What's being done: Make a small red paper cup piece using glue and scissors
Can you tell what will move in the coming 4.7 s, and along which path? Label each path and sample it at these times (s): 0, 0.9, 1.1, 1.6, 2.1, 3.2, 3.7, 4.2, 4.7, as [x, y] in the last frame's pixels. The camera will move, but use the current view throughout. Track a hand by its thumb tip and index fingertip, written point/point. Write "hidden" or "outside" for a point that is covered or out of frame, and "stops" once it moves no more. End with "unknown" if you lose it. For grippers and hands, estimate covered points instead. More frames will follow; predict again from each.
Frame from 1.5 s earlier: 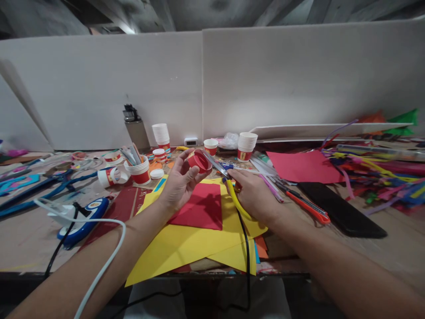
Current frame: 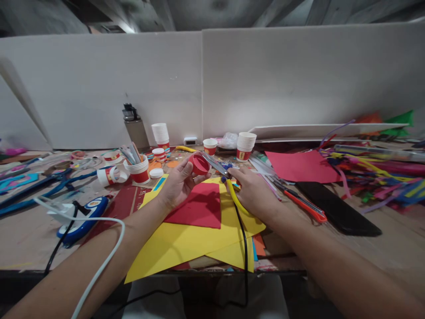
left hand: [192, 161]/[199, 154] [185, 155]/[197, 154] [186, 156]/[198, 157] [182, 153]/[198, 155] [183, 154]/[196, 153] [185, 155]/[199, 158] [188, 156]/[199, 157] [189, 157]/[201, 156] [183, 153]/[199, 156]

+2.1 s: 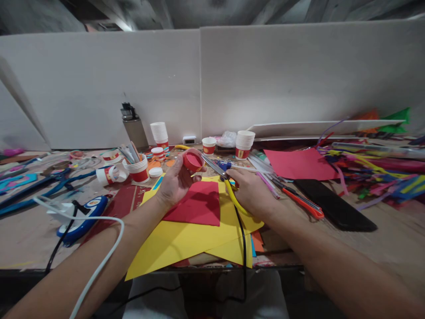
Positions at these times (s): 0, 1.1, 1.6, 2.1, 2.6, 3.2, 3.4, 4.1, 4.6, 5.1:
left hand: [182, 153]/[195, 151] [184, 154]/[198, 157] [187, 155]/[198, 155] [188, 155]/[199, 155] [182, 152]/[198, 155] [184, 153]/[199, 159] [183, 153]/[197, 159] [189, 157]/[199, 157] [186, 154]/[199, 158] [189, 157]/[203, 160]

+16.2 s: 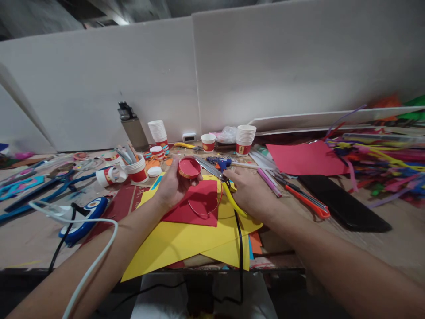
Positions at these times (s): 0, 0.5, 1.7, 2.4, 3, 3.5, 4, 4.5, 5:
left hand: [178, 154]/[195, 161] [183, 155]/[197, 166] [177, 154]/[197, 163] [178, 154]/[194, 161] [179, 152]/[194, 168] [181, 154]/[197, 166] [178, 154]/[196, 171] [179, 154]/[196, 164] [176, 150]/[192, 166]

